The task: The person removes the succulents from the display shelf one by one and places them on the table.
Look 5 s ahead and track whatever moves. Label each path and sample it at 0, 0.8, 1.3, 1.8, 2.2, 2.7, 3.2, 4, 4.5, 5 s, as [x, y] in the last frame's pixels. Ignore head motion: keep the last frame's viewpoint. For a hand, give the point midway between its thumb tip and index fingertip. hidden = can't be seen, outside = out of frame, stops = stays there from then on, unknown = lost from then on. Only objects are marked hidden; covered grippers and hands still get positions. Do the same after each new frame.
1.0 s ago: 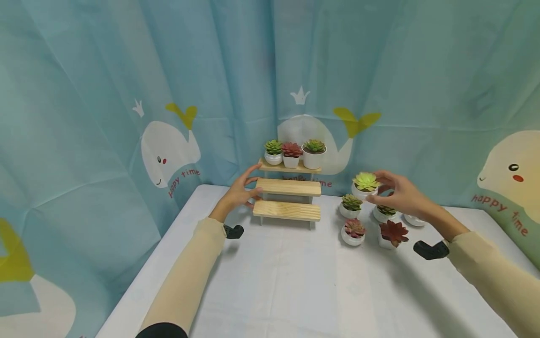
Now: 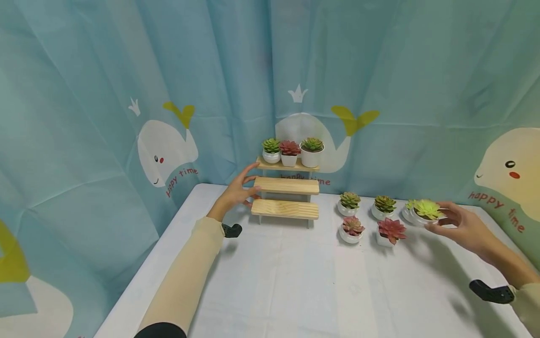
light green succulent in round white pot: [425, 214] [429, 234] [429, 236] stops
right hand: [430, 217] [431, 234] [431, 236] [431, 237] [431, 237] [436, 233] [438, 219] [412, 186] [379, 165] [348, 153]

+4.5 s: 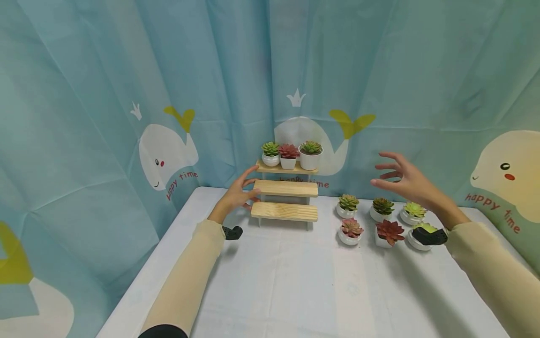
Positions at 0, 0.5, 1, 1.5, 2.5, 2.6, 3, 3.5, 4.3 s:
green succulent in wide white pot: [310, 155] [310, 155] [310, 155] [310, 155] [311, 155] [311, 155] [311, 155] [317, 157] [339, 174]
right hand: [377, 167] [346, 156] [323, 151] [314, 151] [314, 149] [314, 149] [314, 150] [319, 152] [344, 169]

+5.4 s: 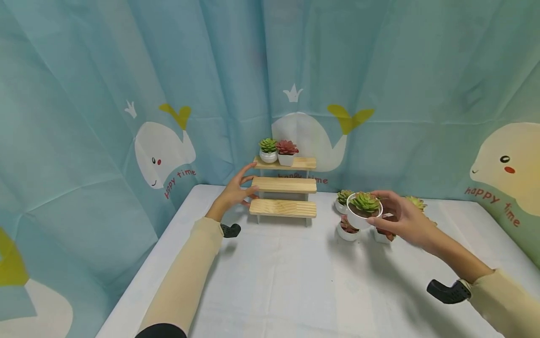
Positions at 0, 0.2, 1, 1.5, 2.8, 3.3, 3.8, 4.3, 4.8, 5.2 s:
green succulent in wide white pot: [364, 209] [367, 218] [364, 247] [358, 257] stops
right hand: [370, 207] [373, 215] [370, 245] [364, 255] [365, 258] [367, 256] [372, 248] [369, 233] [347, 203] [330, 185]

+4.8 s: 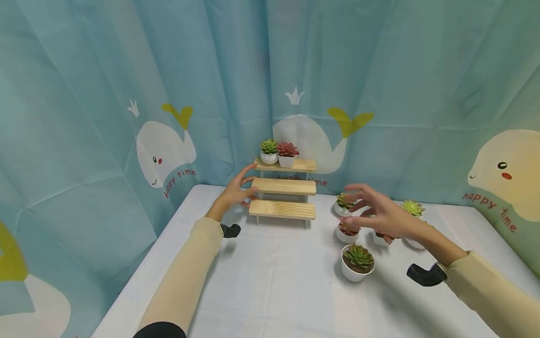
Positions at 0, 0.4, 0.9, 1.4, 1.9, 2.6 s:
right hand: [346, 205] [330, 187] [319, 174] [306, 162] [298, 153] [293, 150]

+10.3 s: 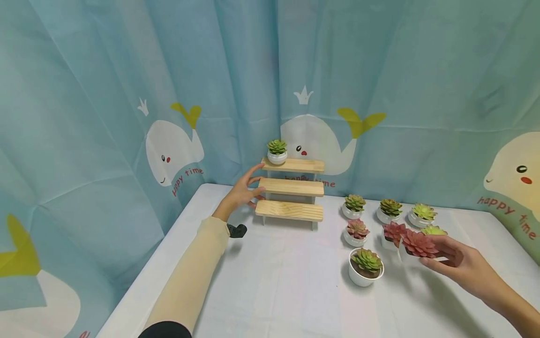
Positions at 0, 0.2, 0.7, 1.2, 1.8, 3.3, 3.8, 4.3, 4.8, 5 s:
red succulent in square white pot: [417, 249] [414, 256] [407, 267] stops
right hand: [422, 251] [420, 258] [413, 269] [413, 271] [414, 271] [415, 269] [424, 259] [420, 230] [406, 213] [399, 204]

